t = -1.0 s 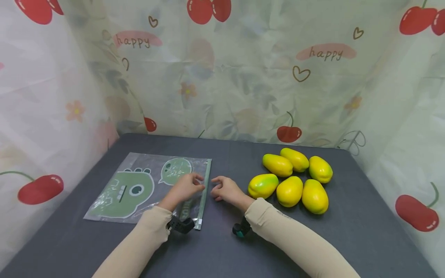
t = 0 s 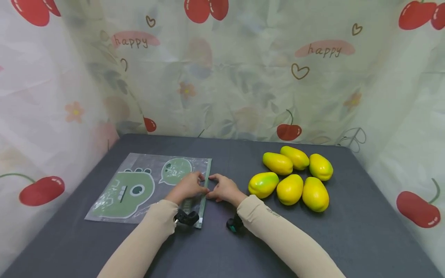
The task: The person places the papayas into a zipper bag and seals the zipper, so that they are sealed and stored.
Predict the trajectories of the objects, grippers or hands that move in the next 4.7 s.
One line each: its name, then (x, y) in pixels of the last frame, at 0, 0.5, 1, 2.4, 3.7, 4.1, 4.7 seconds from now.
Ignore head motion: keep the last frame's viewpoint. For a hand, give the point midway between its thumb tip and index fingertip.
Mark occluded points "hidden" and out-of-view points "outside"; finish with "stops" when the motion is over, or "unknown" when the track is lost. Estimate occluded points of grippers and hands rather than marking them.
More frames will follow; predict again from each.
clear zipper bag with green cartoon print: (151, 188) (151, 188) (151, 187) (157, 187) (173, 185) stops
left hand: (207, 184) (207, 183) (207, 182) (198, 166) (179, 154) (188, 154) (196, 156)
right hand: (208, 185) (207, 185) (207, 185) (210, 181) (221, 176) (220, 174) (232, 160)

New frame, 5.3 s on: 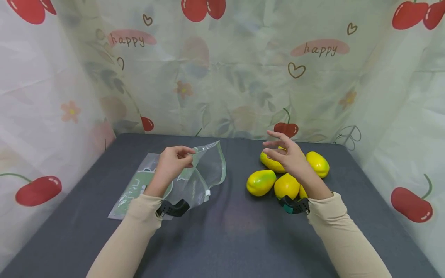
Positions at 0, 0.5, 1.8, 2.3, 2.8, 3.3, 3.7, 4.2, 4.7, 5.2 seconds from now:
yellow papaya: (310, 192) (310, 192) (310, 190) (309, 188) (309, 188) (309, 188) (312, 181) (309, 170) (297, 161) (281, 160)
right hand: (264, 140) (291, 141) (306, 179) (308, 181) (307, 181) (307, 181) (310, 176) (307, 165) (296, 158) (280, 157)

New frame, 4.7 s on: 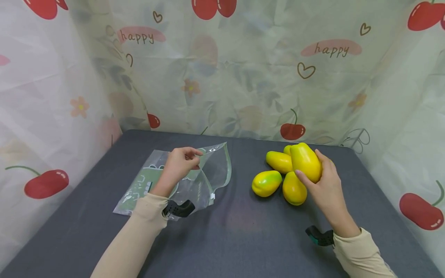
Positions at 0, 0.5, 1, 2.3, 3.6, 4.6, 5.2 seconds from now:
yellow papaya: (305, 163) (289, 161) (263, 164) (230, 178) (211, 183) (213, 182) (215, 182)
right hand: (304, 159) (288, 157) (263, 163) (230, 176) (221, 179) (225, 180) (252, 153)

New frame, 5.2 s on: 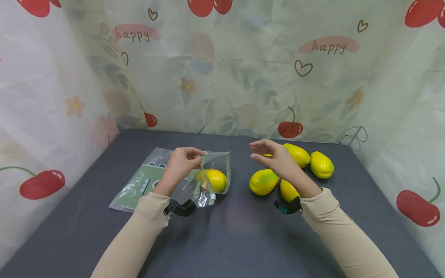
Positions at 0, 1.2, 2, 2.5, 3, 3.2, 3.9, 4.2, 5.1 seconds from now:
yellow papaya: (291, 188) (291, 188) (290, 186) (291, 186) (294, 175) (292, 169) (266, 165) (254, 172) (236, 184)
right hand: (249, 151) (286, 167) (287, 176) (288, 176) (291, 166) (290, 161) (264, 160) (251, 166) (234, 179)

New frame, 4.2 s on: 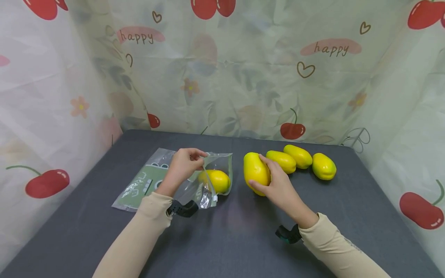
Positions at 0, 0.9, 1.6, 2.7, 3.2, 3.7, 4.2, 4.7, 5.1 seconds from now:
yellow papaya: (257, 173) (238, 184) (229, 182) (218, 180) (215, 178) (210, 180) stops
right hand: (253, 167) (236, 179) (228, 181) (225, 178) (224, 175) (223, 176) (221, 181) (224, 178) (238, 165)

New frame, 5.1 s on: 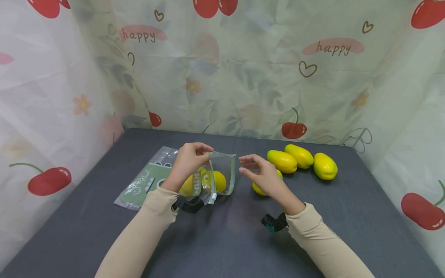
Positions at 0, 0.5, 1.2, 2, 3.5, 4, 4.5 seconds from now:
yellow papaya with green patch: (266, 184) (266, 184) (266, 184) (266, 181) (258, 181) (255, 174) (251, 174)
right hand: (239, 164) (266, 155) (276, 171) (266, 170) (256, 173) (253, 168) (248, 168)

